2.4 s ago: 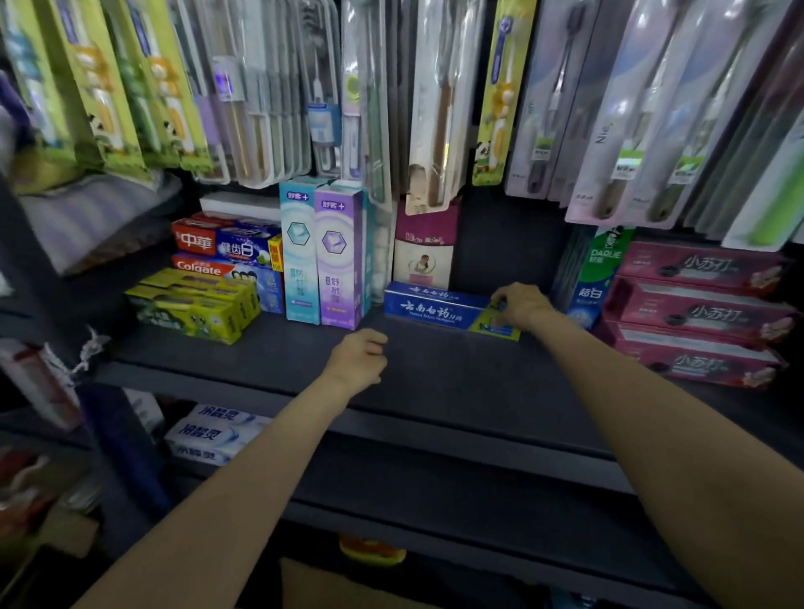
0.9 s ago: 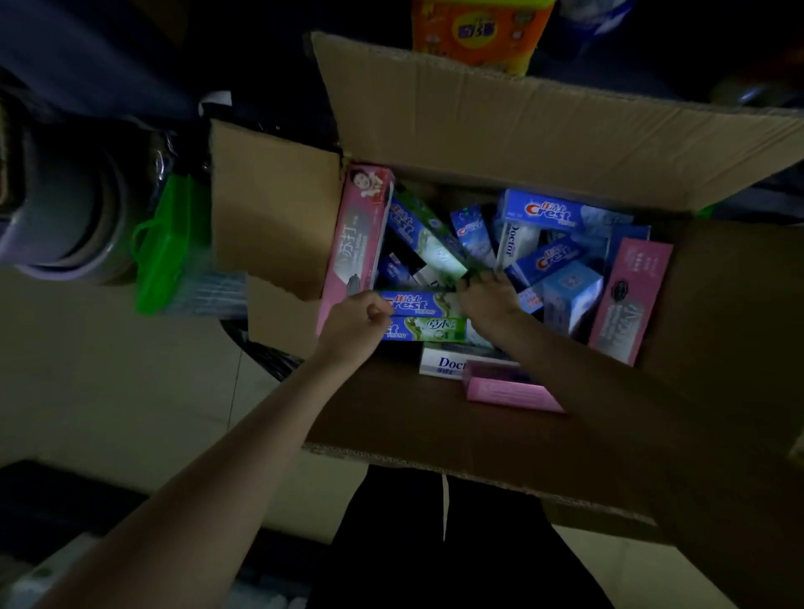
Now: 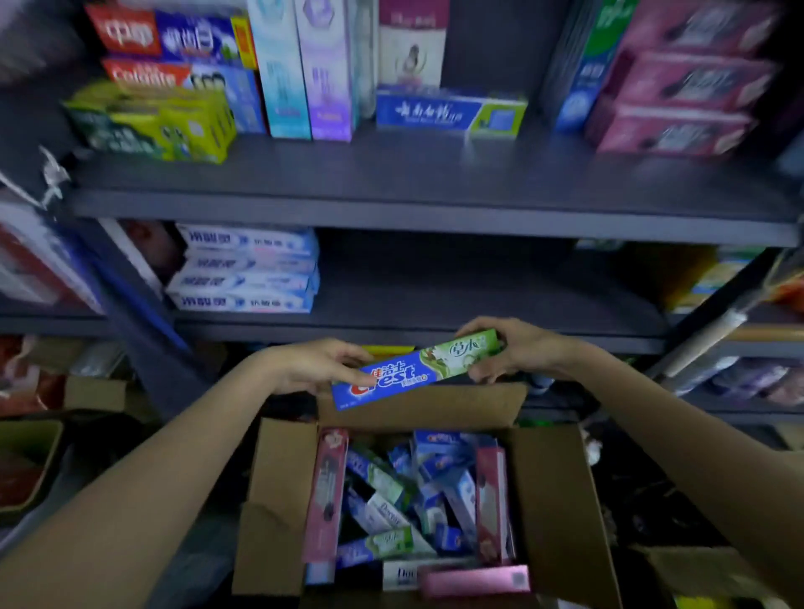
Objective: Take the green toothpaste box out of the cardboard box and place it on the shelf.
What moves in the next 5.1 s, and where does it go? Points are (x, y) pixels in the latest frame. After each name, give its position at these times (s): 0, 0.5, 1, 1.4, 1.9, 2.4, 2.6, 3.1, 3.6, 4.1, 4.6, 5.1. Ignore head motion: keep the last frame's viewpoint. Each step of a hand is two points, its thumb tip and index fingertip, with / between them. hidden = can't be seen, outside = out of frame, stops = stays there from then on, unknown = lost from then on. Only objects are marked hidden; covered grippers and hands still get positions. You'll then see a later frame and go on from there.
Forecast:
green Crest toothpaste box: (417, 369) (436, 296) (382, 328) (379, 288) (371, 282) stops
green Crest toothpaste box: (376, 546) (376, 546) (376, 546) (376, 546) (376, 546) (376, 546) (376, 546) (376, 546) (367, 546) (382, 460) (341, 336) (355, 329)
left hand: (376, 383)/(384, 371) (360, 291)/(360, 279) (313, 332)/(310, 308) (313, 336)/(313, 318) (311, 341)/(311, 323) (327, 335)/(323, 301) (335, 328)/(317, 296) (334, 430)/(345, 416) (336, 499)/(337, 513) (384, 458)/(381, 432) (329, 324)/(334, 325) (372, 342)/(370, 331)
right hand: (474, 380)/(456, 348) (505, 285)/(504, 305) (434, 342)/(432, 324) (417, 300)/(418, 282) (420, 284)/(413, 270) (426, 287)/(421, 268) (428, 291)/(426, 269) (412, 417)/(410, 426) (405, 529)/(392, 511) (391, 433)/(372, 412) (388, 357)/(387, 357) (400, 371)/(395, 363)

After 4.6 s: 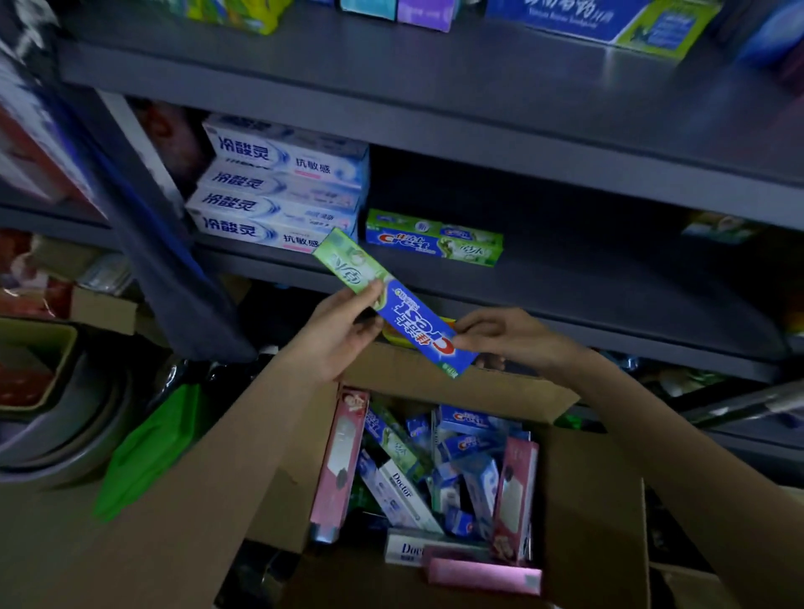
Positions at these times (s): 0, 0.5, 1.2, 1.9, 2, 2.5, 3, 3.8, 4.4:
green Crest toothpaste box: (394, 303) (410, 294) (462, 283) (433, 256) stops
green Crest toothpaste box: (392, 445) (392, 445) (392, 445) (392, 445) (392, 445) (387, 438) (431, 436) (447, 316) (437, 216)
left hand: (380, 283)/(386, 285) (428, 314)/(426, 299) (421, 282)/(426, 256) (374, 312)/(384, 282) (370, 352)/(381, 328) (338, 474)/(350, 463) (373, 460)/(369, 392) (390, 319)/(402, 269) (394, 284)/(393, 226)
right hand: (450, 340)/(446, 337) (458, 357)/(450, 343) (491, 301)/(491, 271) (502, 274)/(509, 269) (466, 324)/(469, 322) (401, 473)/(411, 437) (475, 437)/(478, 417) (501, 334)/(496, 305) (492, 235)/(492, 208)

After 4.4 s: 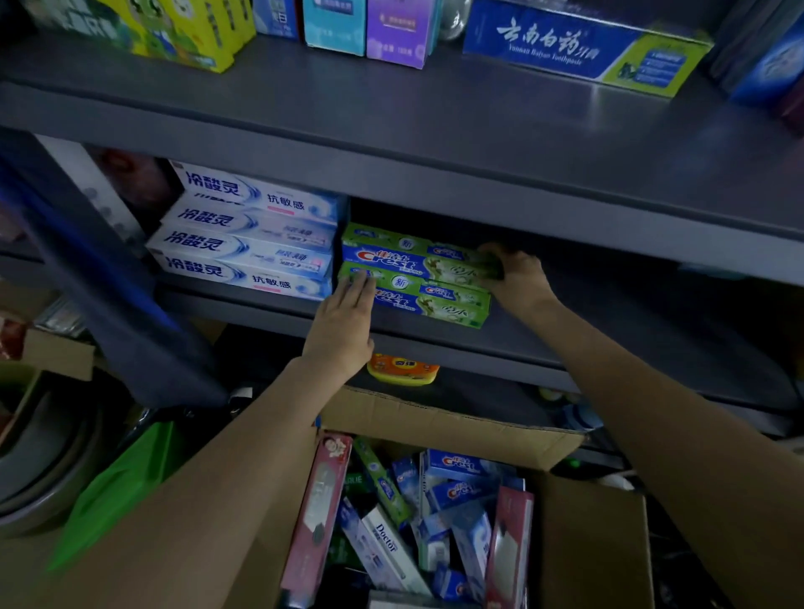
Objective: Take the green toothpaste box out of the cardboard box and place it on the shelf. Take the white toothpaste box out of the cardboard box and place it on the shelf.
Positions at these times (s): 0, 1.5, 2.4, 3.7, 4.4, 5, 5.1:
green Crest toothpaste box: (383, 481) (405, 494) (438, 331) hidden (412, 278) stops
white Doctor toothpaste box: (396, 550) (396, 550) (396, 550) (393, 548) (374, 522) (394, 237) (376, 159)
left hand: (371, 329)/(370, 266) (331, 486)/(360, 443) (315, 336)/(324, 296) (317, 506)/(321, 497) (355, 524)/(364, 475) (358, 202)/(378, 202) (337, 129)/(350, 131)
right hand: (478, 275)/(477, 245) (455, 484)/(438, 450) (521, 361)/(518, 329) (380, 530)/(372, 496) (377, 509)/(362, 461) (437, 294)/(425, 261) (456, 310)/(443, 268)

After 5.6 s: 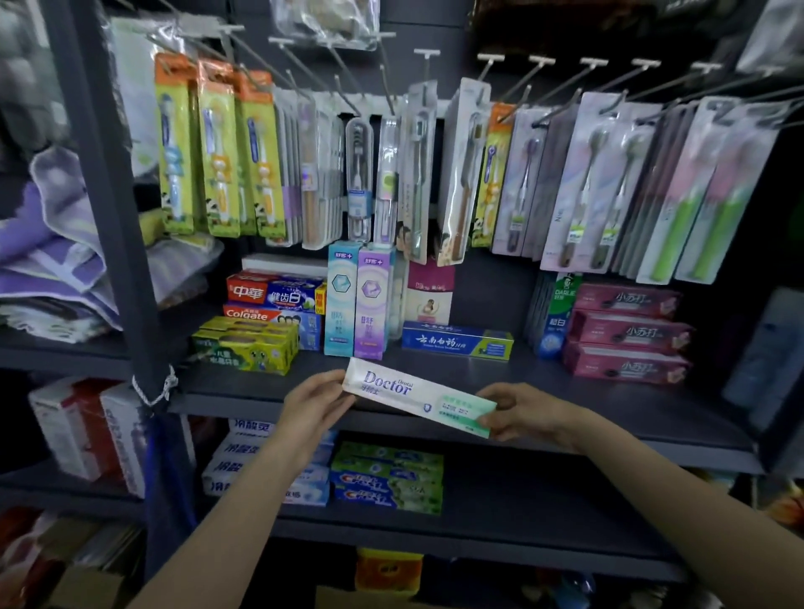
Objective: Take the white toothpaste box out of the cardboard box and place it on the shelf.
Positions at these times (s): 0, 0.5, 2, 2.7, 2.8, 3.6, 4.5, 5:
white Doctor toothpaste box: (420, 397) (482, 390) (501, 493) (494, 478) stops
white Doctor toothpaste box: outside outside outside outside outside outside (500, 501) (505, 498)
left hand: (341, 390)/(349, 377) (416, 408)/(420, 380) (453, 531)/(444, 493) outside outside outside (431, 563)/(435, 552) outside
right hand: (476, 424)/(471, 407) (538, 402)/(534, 386) (547, 509)/(543, 490) outside outside outside (516, 521)/(507, 491) (511, 574)/(500, 565)

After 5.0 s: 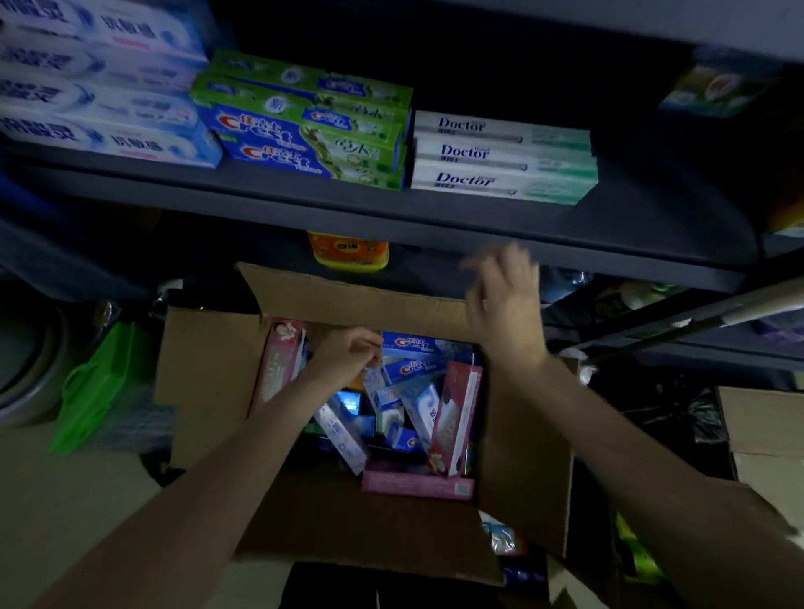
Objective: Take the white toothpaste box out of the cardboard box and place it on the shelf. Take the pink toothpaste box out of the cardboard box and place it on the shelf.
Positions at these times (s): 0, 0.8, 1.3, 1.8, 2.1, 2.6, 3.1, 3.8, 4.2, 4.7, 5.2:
pink toothpaste box: (455, 418) (425, 416) (406, 323) hidden hidden hidden outside stops
pink toothpaste box: (418, 483) (418, 483) (418, 483) (418, 483) (418, 483) (418, 483) (418, 483) (418, 483) (418, 483) (392, 479) (371, 455)
left hand: (368, 348)/(381, 344) (348, 402)/(357, 394) (359, 283)/(382, 256) unknown
right hand: (486, 278)/(473, 266) (415, 383)/(414, 363) (458, 162)/(446, 66) outside unknown

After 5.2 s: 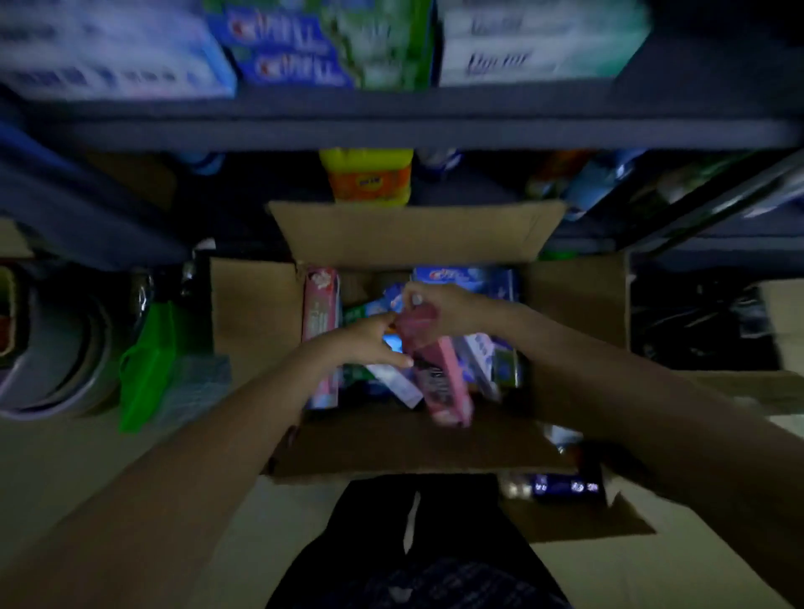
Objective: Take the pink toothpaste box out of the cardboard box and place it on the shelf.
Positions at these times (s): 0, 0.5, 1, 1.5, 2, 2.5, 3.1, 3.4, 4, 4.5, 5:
pink toothpaste box: (322, 320) (322, 320) (322, 320) (322, 320) (322, 320) (322, 320) (322, 320) (299, 324) (269, 338) hidden hidden
left hand: (412, 361)/(413, 330) outside unknown

